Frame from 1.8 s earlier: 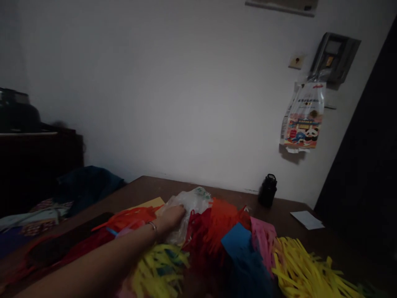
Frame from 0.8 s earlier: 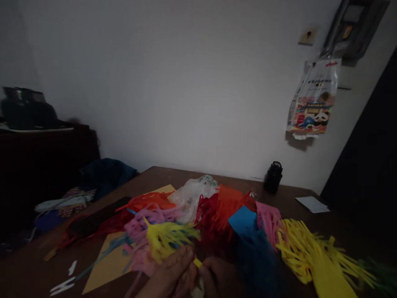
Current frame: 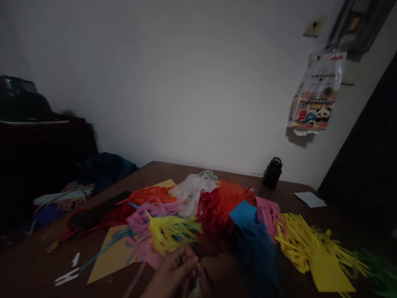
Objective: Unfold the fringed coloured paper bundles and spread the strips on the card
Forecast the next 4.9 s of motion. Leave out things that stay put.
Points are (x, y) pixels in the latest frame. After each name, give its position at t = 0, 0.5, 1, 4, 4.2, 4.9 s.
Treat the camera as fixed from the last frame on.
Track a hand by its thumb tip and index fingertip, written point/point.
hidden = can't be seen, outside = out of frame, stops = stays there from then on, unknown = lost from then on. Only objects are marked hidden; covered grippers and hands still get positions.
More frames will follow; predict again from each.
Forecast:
yellow fringed paper bundle: (198, 275) (196, 283) (196, 285) (198, 283) (198, 287) (197, 290)
left hand: (199, 256)/(192, 270) (200, 258)/(191, 271) (201, 262)/(191, 276) (204, 264)/(197, 272) (203, 266)/(197, 277) (199, 265)/(196, 277)
right hand: (201, 270)/(202, 281) (193, 276)/(197, 269) (193, 278)/(198, 273) unknown

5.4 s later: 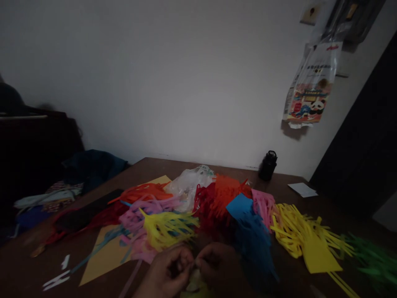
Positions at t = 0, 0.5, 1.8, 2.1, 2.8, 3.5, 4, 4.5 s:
yellow fringed paper bundle: (195, 282) (197, 283) (197, 281) (197, 281) (196, 282) (196, 280) (195, 278) (195, 265)
left hand: (191, 265)/(190, 273) (198, 259)/(186, 269) (196, 255)/(191, 269) (198, 256)/(189, 273) (198, 256)/(189, 271) (194, 259)/(190, 269) (182, 264)/(183, 268) (177, 241)/(176, 222)
right hand: (200, 264)/(197, 268) (201, 259)/(200, 264) (218, 208)/(217, 214) (204, 245)/(203, 252) (194, 260)/(198, 265) (212, 212)/(213, 220) (194, 262)/(196, 269) (212, 241)/(211, 225)

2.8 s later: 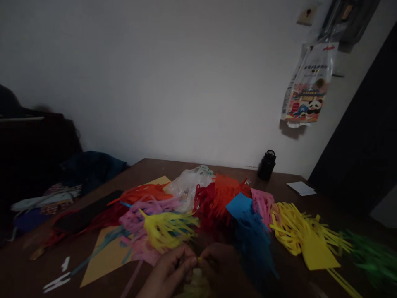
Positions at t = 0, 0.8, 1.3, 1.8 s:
yellow fringed paper bundle: (197, 281) (197, 279) (196, 277) (195, 264)
left hand: (199, 255)/(190, 271) (195, 259)/(191, 268) (183, 264)/(184, 268) (178, 241)/(177, 222)
right hand: (195, 259)/(198, 264) (212, 211)/(213, 220) (195, 261)/(197, 268) (213, 241)/(211, 224)

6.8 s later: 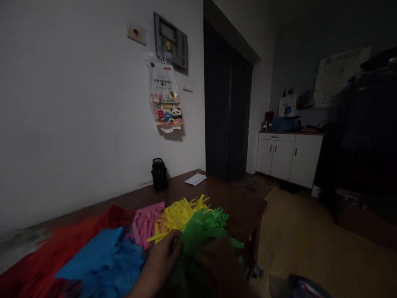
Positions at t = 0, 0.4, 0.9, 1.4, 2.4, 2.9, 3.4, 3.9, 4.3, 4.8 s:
green fringed paper bundle: (202, 240) (197, 256) (189, 261) stops
left hand: (181, 244)/(183, 244) (182, 248)/(185, 249) (177, 242)/(174, 250) (183, 251)/(181, 249) (179, 255)/(180, 253) (180, 256)/(182, 253) (180, 255)/(178, 256) (182, 249)/(179, 250) (183, 251)/(180, 252) (186, 250)/(181, 253)

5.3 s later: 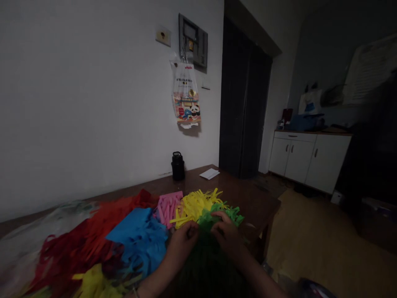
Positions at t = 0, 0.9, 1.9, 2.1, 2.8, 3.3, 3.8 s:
left hand: (198, 234)/(196, 236) (195, 231)/(195, 236) (197, 233)/(196, 237) (197, 233)/(197, 238) (196, 237)/(198, 236) (195, 236)/(198, 239) (198, 236)/(201, 229)
right hand: (214, 230)/(212, 237) (209, 238)/(205, 241) (210, 241)/(207, 244) (209, 242)/(207, 243) (213, 237)/(210, 239) (210, 235)/(206, 234) (211, 232)/(207, 237)

